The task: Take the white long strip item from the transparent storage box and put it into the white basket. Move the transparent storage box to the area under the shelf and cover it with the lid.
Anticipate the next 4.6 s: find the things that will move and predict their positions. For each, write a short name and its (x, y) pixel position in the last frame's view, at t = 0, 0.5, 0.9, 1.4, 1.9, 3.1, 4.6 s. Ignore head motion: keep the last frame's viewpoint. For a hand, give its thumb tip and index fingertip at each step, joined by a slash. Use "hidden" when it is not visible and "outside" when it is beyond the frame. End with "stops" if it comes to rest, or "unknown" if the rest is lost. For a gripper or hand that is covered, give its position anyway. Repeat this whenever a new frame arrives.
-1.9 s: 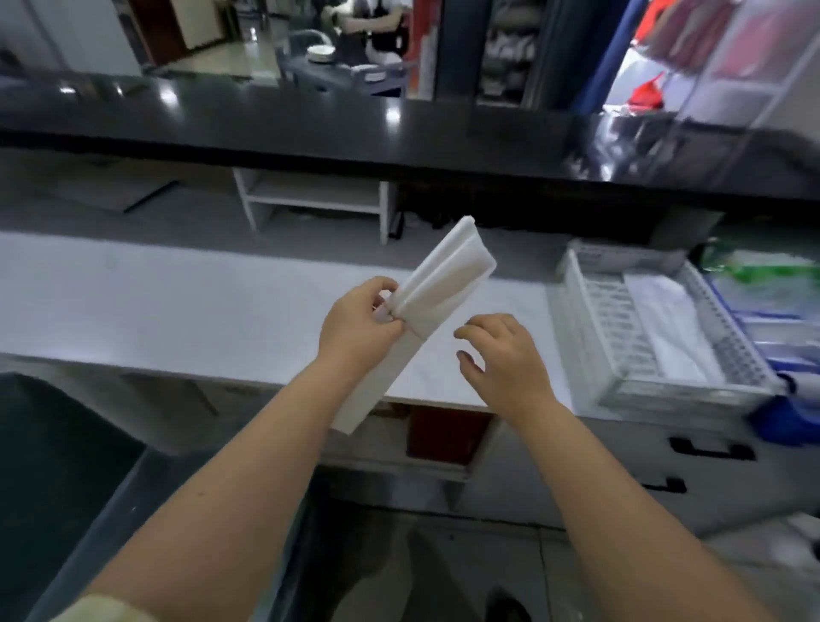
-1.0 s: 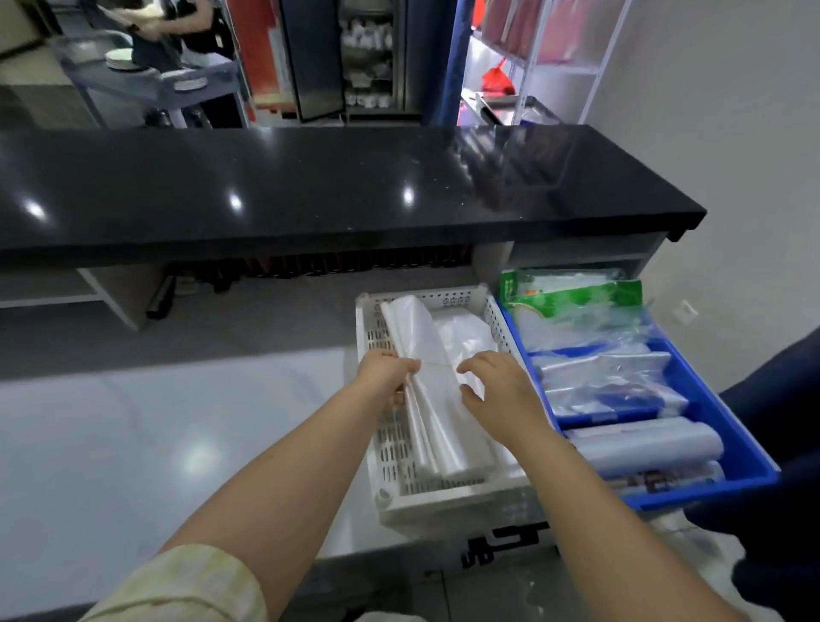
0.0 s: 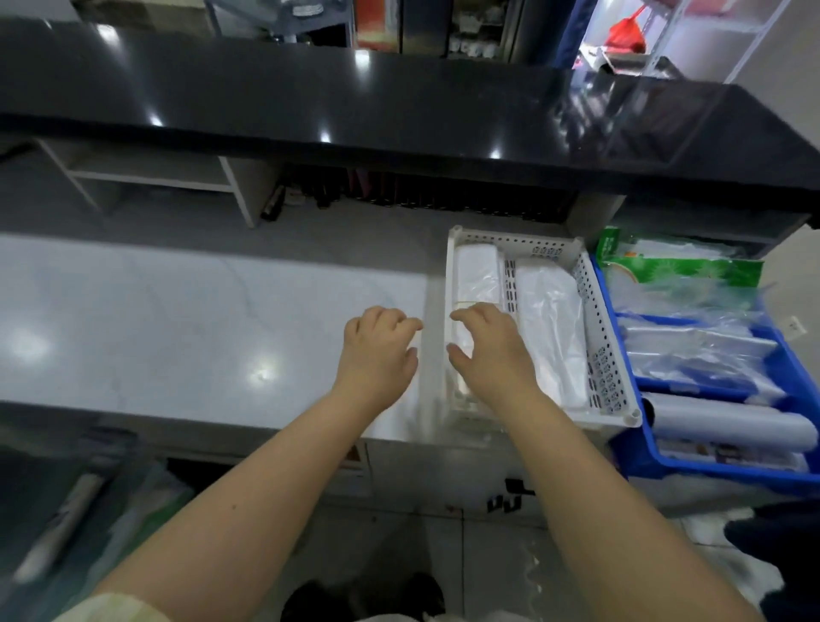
transparent storage box: (70, 532) (70, 532) (70, 532) (70, 532) (101, 568) outside outside
green and white glove packet: (147, 513) (147, 513) (147, 513) (147, 513) (147, 513) outside outside
small white labeled roll: (60, 526) (60, 526) (60, 526) (60, 526) (60, 526) outside outside
left hand: (409, 348)/(415, 324) (198, 531)/(215, 484) outside outside outside outside outside
right hand: (452, 344)/(456, 313) (227, 569)/(238, 531) outside outside outside outside outside

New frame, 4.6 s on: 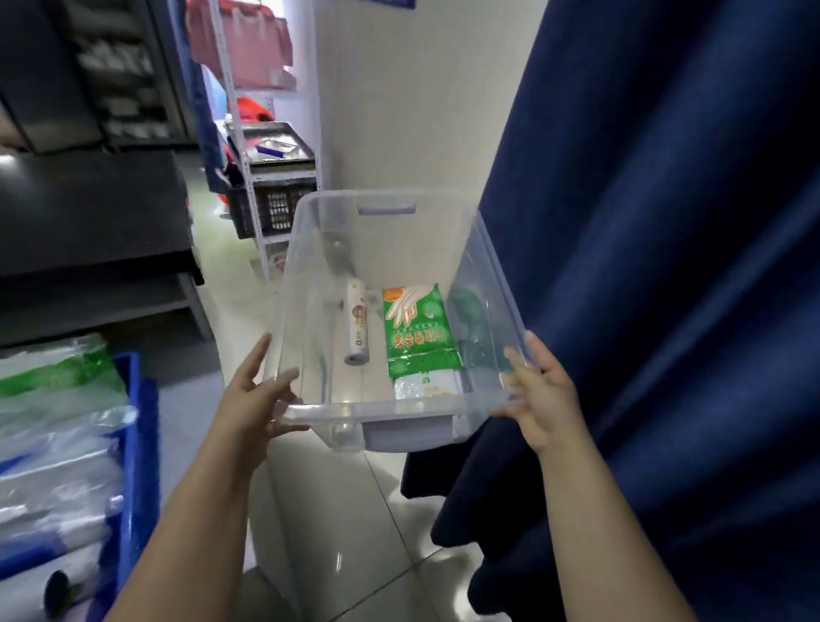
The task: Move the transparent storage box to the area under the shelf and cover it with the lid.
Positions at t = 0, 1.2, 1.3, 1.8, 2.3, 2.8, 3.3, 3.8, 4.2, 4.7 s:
transparent storage box: (397, 318) (286, 162) (269, 160) (179, 134) (130, 121) (141, 135) (172, 143) (190, 155) (211, 164) (231, 181)
green and white glove packet: (420, 340) (300, 174) (284, 171) (194, 142) (142, 127) (148, 142) (172, 150) (184, 160) (210, 168) (239, 182)
small white labeled roll: (356, 321) (252, 178) (237, 176) (150, 146) (102, 129) (114, 133) (157, 136) (186, 146) (216, 153) (239, 168)
left hand: (300, 377)/(275, 334) (265, 173)/(240, 163) (248, 168)/(225, 158) (150, 136)/(129, 124) (104, 119)/(81, 108) (84, 117)/(82, 108) (120, 113)/(127, 109) (144, 119)/(159, 119) (179, 130)/(189, 128) (206, 145)/(213, 148)
right hand: (507, 374)/(518, 335) (341, 153)/(338, 145) (322, 145)/(321, 144) (229, 120)/(227, 114) (172, 105)/(174, 103) (163, 126)/(170, 122) (161, 132)/(180, 133) (164, 140)/(184, 146) (182, 148)/(199, 153) (207, 167)/(222, 171)

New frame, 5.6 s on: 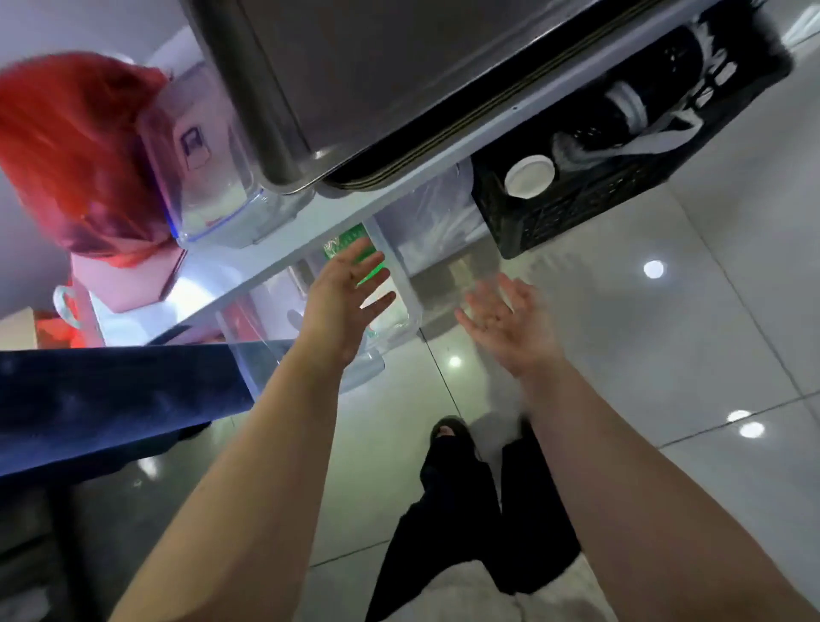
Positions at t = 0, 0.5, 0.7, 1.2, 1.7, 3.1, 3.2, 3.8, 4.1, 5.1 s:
transparent plastic lid: (429, 221) (429, 221) (446, 184) (442, 212) (426, 249) (444, 265) (445, 267) (446, 285) (439, 291) (352, 372)
left hand: (366, 270)/(371, 243) (482, 219)/(449, 166) (479, 198)/(436, 143) (484, 230)/(437, 186) (429, 297)/(422, 229) (456, 315)/(435, 257) (456, 322)/(437, 260) (417, 375)/(409, 305) (379, 396)/(362, 325) (287, 451)/(274, 404)
right hand: (503, 282)/(490, 277) (451, 245)/(442, 248) (419, 244)/(417, 252) (431, 292)/(433, 292) (443, 312)/(439, 312) (498, 320)/(503, 312) (501, 319)/(504, 310) (523, 331)/(521, 320) (530, 360)/(536, 339) (485, 466)/(517, 433)

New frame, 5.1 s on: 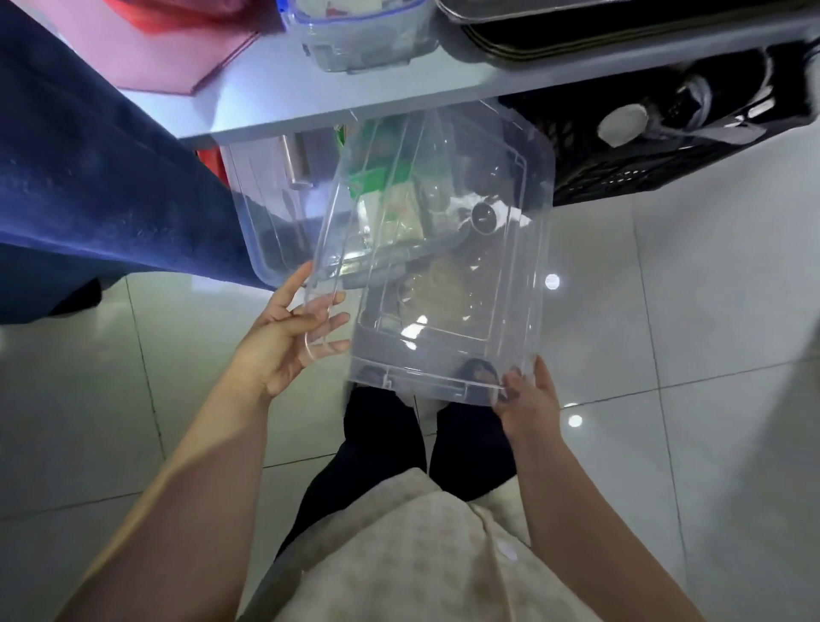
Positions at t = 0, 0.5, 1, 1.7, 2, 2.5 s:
transparent plastic lid: (436, 250) (371, 209) (342, 191) (343, 181) (337, 178) (337, 178)
left hand: (325, 320)/(318, 268) (265, 291)/(249, 257) (252, 249)/(233, 229) (254, 242)/(270, 259) (315, 280)/(277, 265) (339, 254)/(345, 221)
right hand: (503, 377)/(530, 355) (488, 285)/(518, 255) (451, 208)/(472, 179) (452, 203)/(452, 219) (403, 242)/(427, 200) (389, 249)/(366, 218)

